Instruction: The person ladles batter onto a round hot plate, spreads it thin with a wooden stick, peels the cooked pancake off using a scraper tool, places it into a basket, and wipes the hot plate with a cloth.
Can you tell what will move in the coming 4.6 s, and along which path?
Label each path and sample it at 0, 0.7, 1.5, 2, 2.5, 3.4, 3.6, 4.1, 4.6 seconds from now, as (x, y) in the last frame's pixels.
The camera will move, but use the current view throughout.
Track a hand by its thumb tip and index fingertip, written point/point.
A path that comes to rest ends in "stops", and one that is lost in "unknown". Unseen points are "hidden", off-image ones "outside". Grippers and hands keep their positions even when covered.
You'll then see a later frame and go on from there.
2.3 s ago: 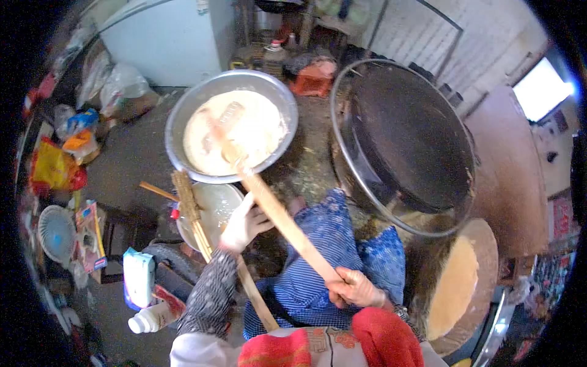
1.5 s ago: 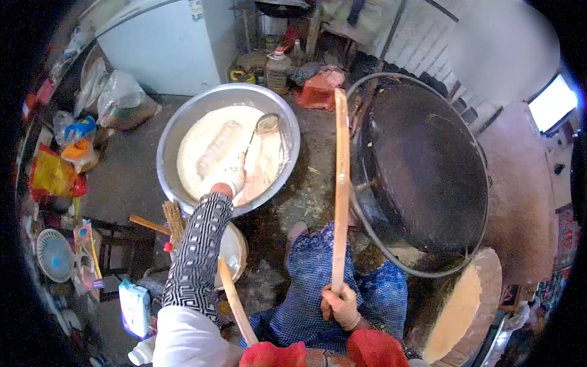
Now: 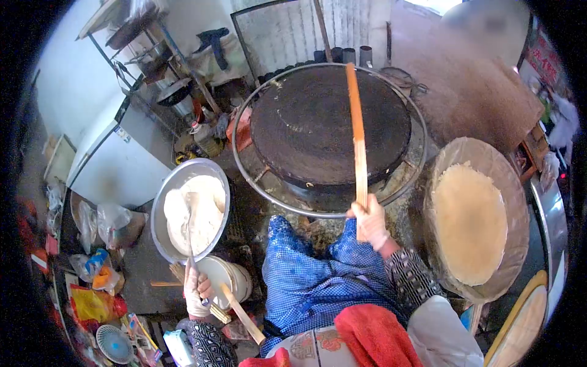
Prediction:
long flat wooden spreading stick: (359, 142) (384, 137) (381, 137) (340, 175) (349, 151) (345, 158) (363, 152) (370, 148) (377, 154)
metal ladle with blue handle: (189, 237) (324, 174) (328, 172) (209, 220) (209, 238) (210, 248) stops
left hand: (191, 269)/(193, 258) (284, 214)/(299, 195) (298, 214)/(306, 195) (220, 249)/(207, 237) (225, 244)/(219, 234) (333, 230)/(329, 215) (331, 230)/(327, 214) (319, 226)/(315, 213) (314, 223)/(305, 211)
right hand: (355, 202)/(359, 202) (381, 191)/(388, 189) (378, 192)/(384, 191) (383, 215)/(389, 215) (378, 195)/(386, 196) (384, 200)/(393, 196) (390, 190)/(399, 189) (397, 186)/(405, 185) (406, 192)/(413, 191)

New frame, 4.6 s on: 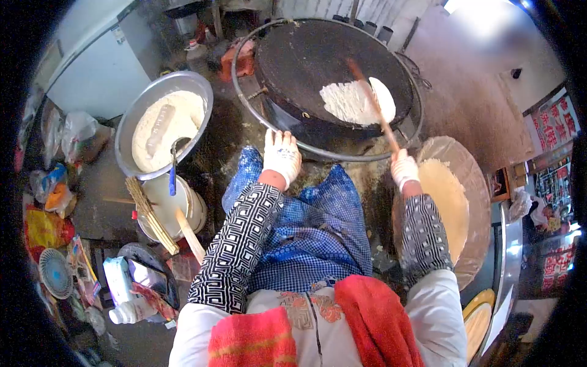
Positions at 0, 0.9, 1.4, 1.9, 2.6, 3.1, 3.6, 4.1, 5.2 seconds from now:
long flat wooden spreading stick: (376, 108) (357, 101) (361, 93) (375, 101) (362, 97) (379, 100) (370, 103) (367, 97) (381, 102)
left hand: (297, 152)/(291, 137) (308, 162)/(304, 146) (292, 152)/(285, 135) (272, 138)/(263, 122) (292, 151)/(292, 137) (277, 141)/(271, 127) (306, 161)/(304, 141) (292, 152)/(284, 132) (301, 158)/(293, 135)
right hand: (394, 154)/(400, 156) (388, 153)/(394, 149) (384, 144)/(391, 146) (393, 146)/(399, 148) (386, 147)/(393, 149) (395, 147)/(401, 149) (392, 153)/(399, 157) (390, 148)/(397, 150) (396, 143)/(403, 144)

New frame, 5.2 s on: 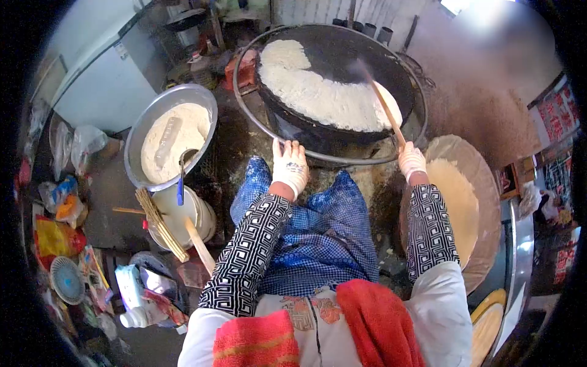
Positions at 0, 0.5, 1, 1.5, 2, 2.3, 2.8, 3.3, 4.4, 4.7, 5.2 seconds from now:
long flat wooden spreading stick: (384, 106) (375, 106) (374, 100) (379, 106) (351, 112) (363, 104) (383, 103) (383, 107) (362, 105) (357, 106) (379, 105)
round black rotating hot plate with metal ring: (334, 83) (335, 82) (332, 79) (326, 81) (325, 80) (324, 80) (340, 80) (355, 83) (347, 77) (340, 76) (323, 85)
left hand: (307, 167)/(299, 145) (278, 148)/(274, 133) (314, 170)/(310, 151) (294, 158)/(289, 143) (275, 143)/(272, 133) (296, 152)/(287, 135) (312, 172)/(305, 149) (289, 160)/(281, 138) (302, 165)/(294, 142) (287, 154)/(278, 135) (318, 167)/(312, 151)
right hand: (401, 147)/(408, 148) (399, 151)/(404, 155) (401, 145)/(402, 152) (401, 154)/(408, 156) (389, 159)/(395, 155) (396, 155)/(404, 154) (399, 146)/(405, 150) (402, 151)/(404, 152) (393, 151)/(398, 152) (391, 155)/(398, 154) (401, 150)/(408, 151)

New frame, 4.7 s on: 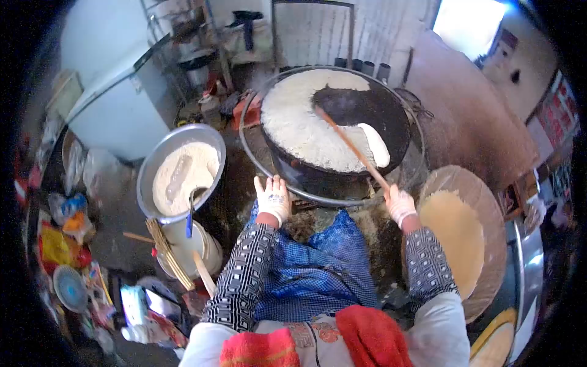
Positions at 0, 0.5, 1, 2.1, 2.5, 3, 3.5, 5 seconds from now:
long flat wooden spreading stick: (353, 149) (374, 146) (361, 152) (371, 145) (375, 156) (369, 147) (383, 150) (365, 153)
round black rotating hot plate with metal ring: (335, 122) (320, 131) (324, 129) (343, 124) (349, 126) (339, 124) (336, 127) (345, 125)
left hand: (288, 196)/(280, 178) (316, 207)/(311, 193) (293, 196)/(292, 184) (319, 218)/(315, 197) (302, 212)/(297, 190) (288, 199)/(277, 179) (308, 209)/(305, 191) (287, 198)/(281, 181)
right hand: (386, 193)/(393, 192) (396, 187)/(404, 187) (388, 198)/(395, 198) (395, 190)/(399, 193) (397, 199)/(402, 200) (393, 195)/(399, 195) (401, 191)/(407, 191) (387, 197)/(391, 200)

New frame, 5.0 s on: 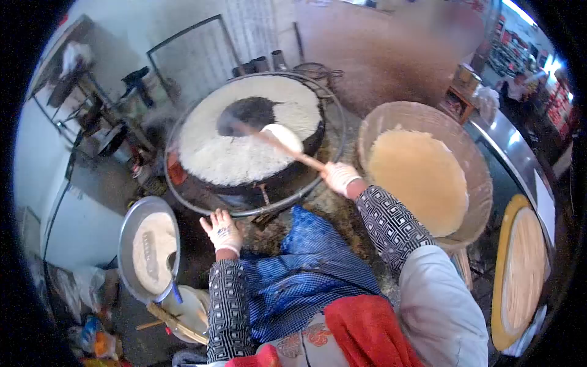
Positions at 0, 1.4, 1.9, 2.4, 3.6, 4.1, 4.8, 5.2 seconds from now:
long flat wooden spreading stick: (280, 146) (269, 142) (271, 143) (269, 136) (291, 132) (274, 140) (286, 132) (267, 133)
round black rotating hot plate with metal ring: (250, 131) (224, 141) (224, 147) (226, 137) (253, 126) (251, 124) (254, 127) (247, 125)
left hand: (236, 225)/(223, 213) (234, 224)/(221, 212) (203, 219)/(199, 209) (260, 222)/(244, 209) (211, 215)/(199, 204) (254, 225)/(244, 209) (210, 220)/(197, 209) (252, 225)/(238, 210)
right hand: (323, 173)/(330, 173) (316, 170)/(324, 166) (321, 165)/(328, 164) (313, 159)/(321, 158) (331, 156)/(339, 155) (322, 161)/(326, 167) (321, 157)/(327, 157) (311, 160)/(319, 158)

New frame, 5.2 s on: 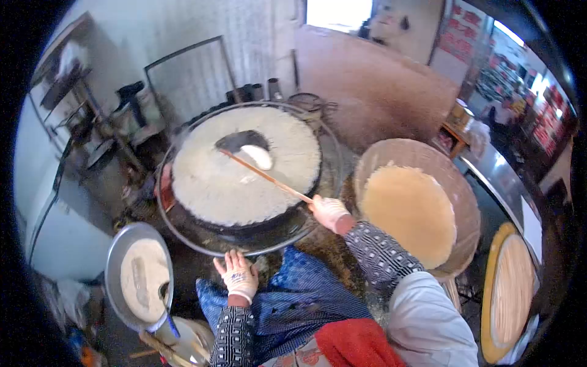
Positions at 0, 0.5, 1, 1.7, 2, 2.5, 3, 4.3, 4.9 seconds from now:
long flat wooden spreading stick: (268, 177) (291, 172) (282, 182) (285, 171) (282, 170) (276, 180) (291, 170) (289, 175) (300, 181)
left hand: (251, 268)/(236, 253) (219, 263)/(205, 249) (238, 256)/(227, 241) (229, 264)/(217, 254) (206, 261)/(195, 246) (261, 265)/(248, 253) (217, 262)/(206, 250) (219, 262)/(205, 251) (212, 256)/(210, 257)
right hand: (311, 206)/(318, 204) (328, 198)/(334, 198) (327, 208)/(333, 207) (324, 196)/(331, 196) (326, 197)/(332, 194) (323, 206)/(330, 205) (326, 197)/(334, 195) (327, 203)/(333, 200) (350, 202)/(358, 197)

